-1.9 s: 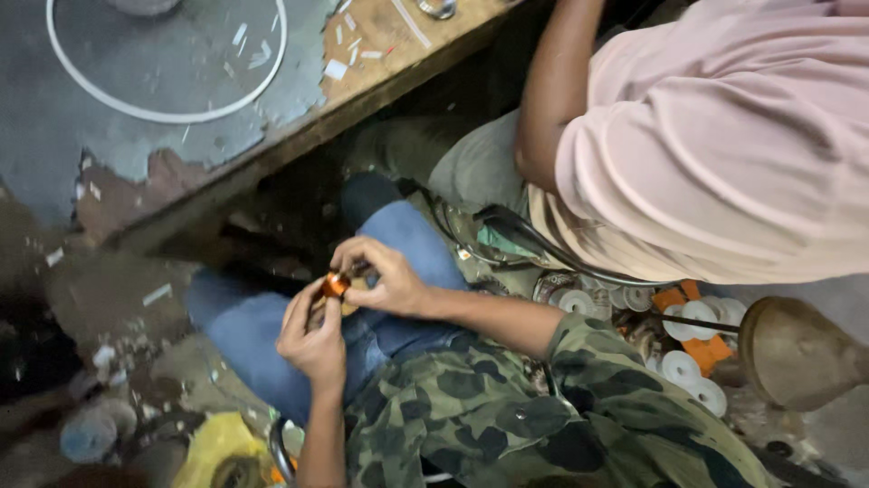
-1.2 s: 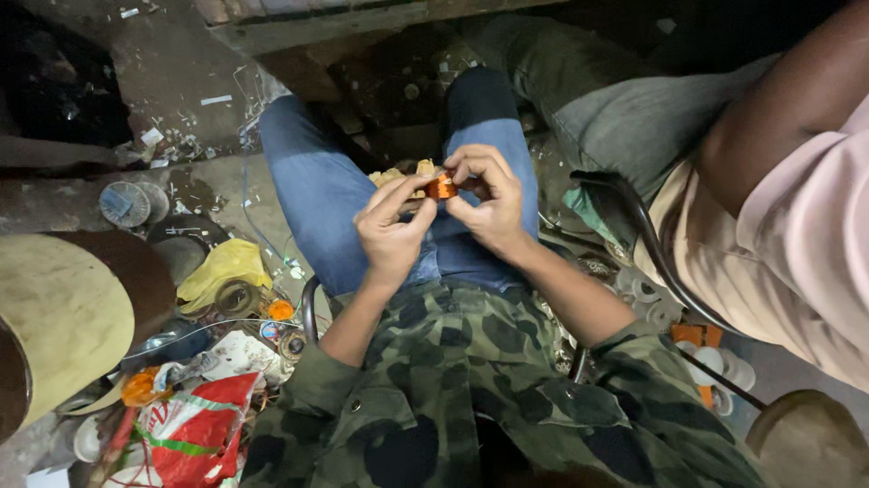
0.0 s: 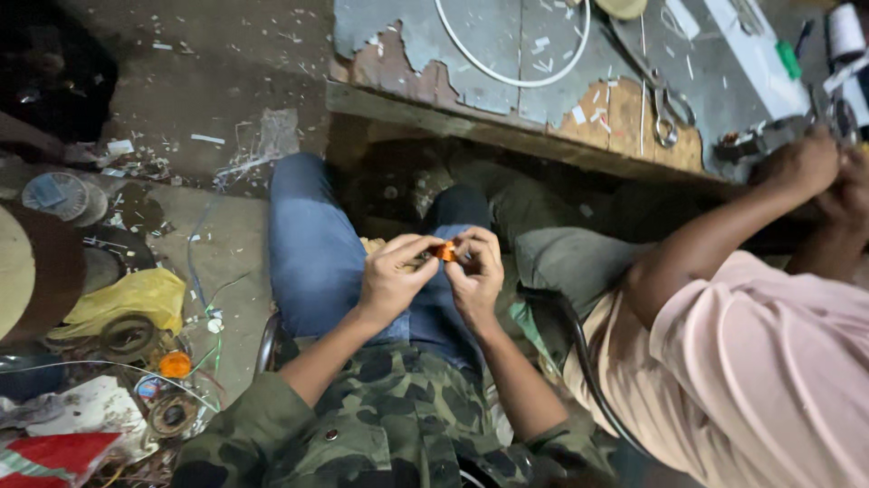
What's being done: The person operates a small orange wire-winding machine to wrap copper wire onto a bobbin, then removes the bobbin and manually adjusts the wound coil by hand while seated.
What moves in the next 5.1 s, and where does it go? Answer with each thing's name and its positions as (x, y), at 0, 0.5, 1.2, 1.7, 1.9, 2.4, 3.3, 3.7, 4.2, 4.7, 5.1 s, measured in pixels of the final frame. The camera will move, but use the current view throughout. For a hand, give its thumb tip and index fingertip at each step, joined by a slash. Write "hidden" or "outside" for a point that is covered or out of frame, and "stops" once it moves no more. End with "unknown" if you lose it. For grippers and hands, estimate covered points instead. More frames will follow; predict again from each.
copper wire coil: (444, 251) (442, 250) (421, 260) (429, 265) (430, 266) (432, 261) (420, 259) (422, 267) stops
left hand: (435, 258)/(438, 240) (432, 256)/(433, 240) (411, 266)/(415, 246) (418, 271)/(420, 250) (421, 271)/(423, 251) (423, 266)/(424, 247) (411, 260)/(416, 244) (413, 266)/(419, 250) (412, 267)/(420, 258) (408, 259)/(419, 250) (405, 264)/(419, 252)
right hand: (450, 261)/(458, 252) (445, 259)/(457, 249) (426, 270)/(439, 260) (431, 273)/(444, 262) (431, 275)/(443, 265) (434, 269)/(445, 260) (441, 266)/(446, 239) (444, 259)/(442, 254) (447, 259)/(444, 262) (444, 259)/(441, 253) (442, 265)/(443, 257)

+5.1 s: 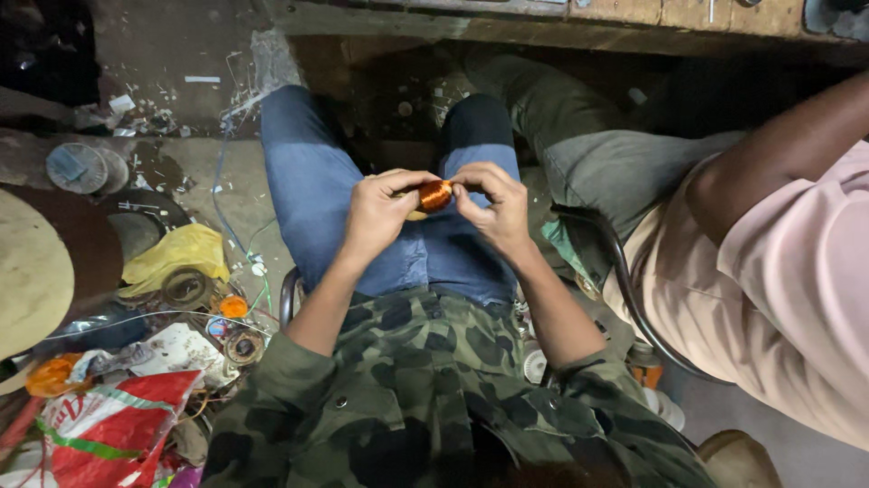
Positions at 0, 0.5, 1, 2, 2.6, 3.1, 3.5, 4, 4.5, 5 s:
small tan bobbin core: (445, 188) (444, 184) (447, 184) (449, 182) (447, 181) (446, 181) (452, 188) (458, 186) (459, 193) (462, 198)
left hand: (416, 192)/(430, 177) (413, 190)/(430, 173) (420, 189)/(432, 175) (427, 183)/(437, 173) (427, 184)/(436, 172) (425, 185)/(435, 174) (432, 190)/(441, 179) (434, 188)/(443, 176) (431, 197)/(445, 181) (433, 200)/(448, 186)

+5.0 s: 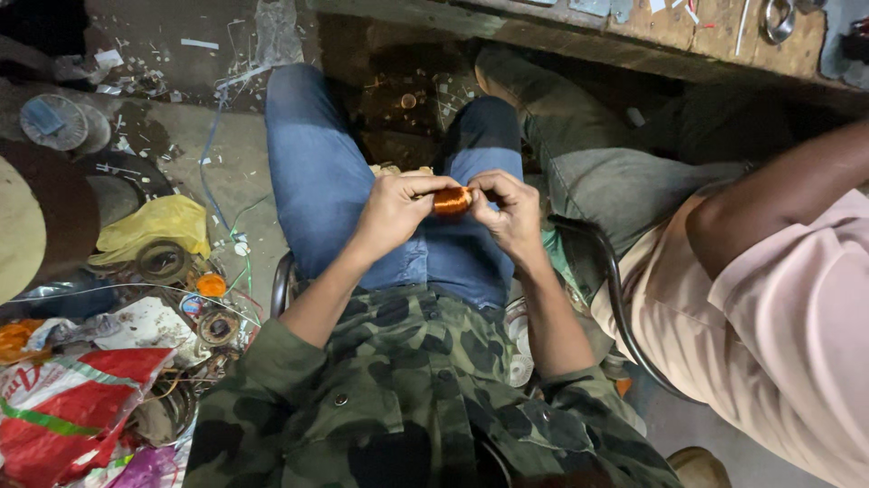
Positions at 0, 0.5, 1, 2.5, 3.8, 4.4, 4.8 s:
right hand: (473, 191)/(474, 188) (474, 185)/(474, 183) (472, 185)/(467, 184) (470, 202)/(464, 202) (474, 200)/(473, 195) (474, 203)/(472, 183) (473, 200)/(476, 182)

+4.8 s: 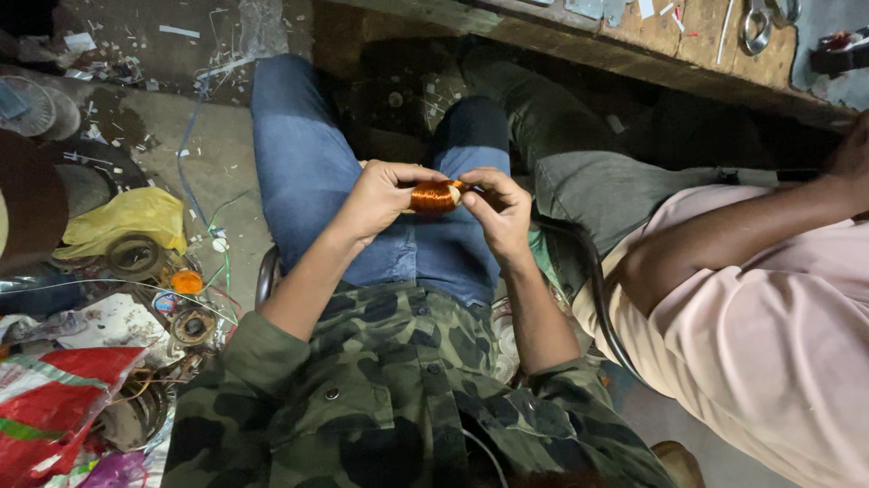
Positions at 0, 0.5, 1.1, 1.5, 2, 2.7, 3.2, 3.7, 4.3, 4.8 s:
copper wire coil: (433, 197) (433, 197) (436, 197) (435, 202) (432, 194) (434, 188) (434, 183) (433, 176) (440, 168) (442, 155)
small tan bobbin core: (455, 194) (455, 194) (456, 195) (457, 199) (453, 191) (453, 182) (457, 178) (473, 168) outside outside
left hand: (437, 189)/(446, 179) (439, 187)/(448, 178) (440, 193)/(449, 181) (440, 197)/(449, 182) (435, 186)/(444, 176) (431, 181)/(444, 169) (425, 177)/(441, 163) (423, 169)/(435, 156) (431, 162)/(446, 149) (431, 151)/(446, 137)
right hand: (463, 198)/(465, 180) (455, 208)/(468, 173) (466, 195)/(472, 176) (467, 192)/(479, 184) (463, 195)/(463, 186) (453, 196)/(461, 181) (457, 186)/(467, 176) (481, 171)/(485, 164) outside outside

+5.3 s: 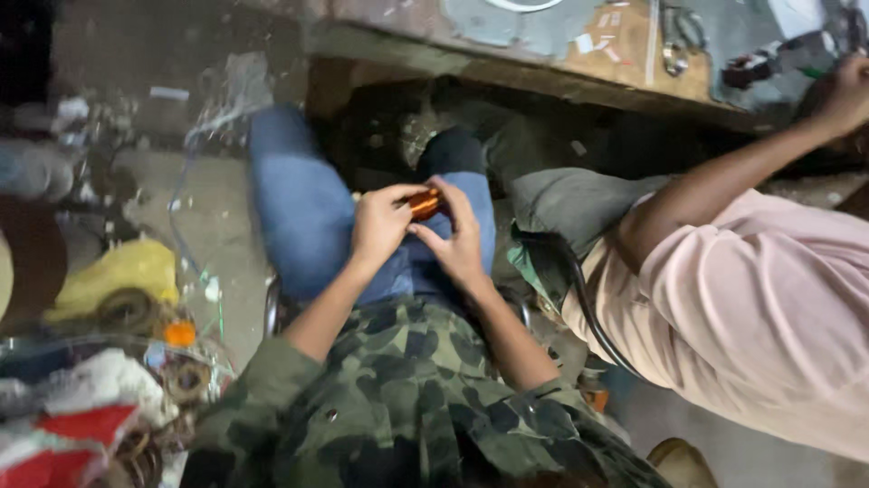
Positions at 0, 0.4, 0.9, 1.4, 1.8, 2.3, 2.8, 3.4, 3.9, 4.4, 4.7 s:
left hand: (412, 201)/(422, 186) (405, 200)/(409, 187) (408, 202)/(409, 189) (415, 207)/(420, 192) (411, 210)/(416, 194) (397, 193)/(403, 181) (394, 194)/(402, 189) (399, 197)/(404, 192) stops
right hand: (409, 228)/(435, 180) (420, 218)/(433, 184) (419, 210)/(421, 187) (432, 216)/(429, 191) (431, 217)/(426, 190) (427, 209)/(422, 183) (413, 217)/(411, 192) (414, 221)/(413, 194) (414, 220)/(412, 194) (417, 211)/(413, 188) (418, 210)/(410, 191)

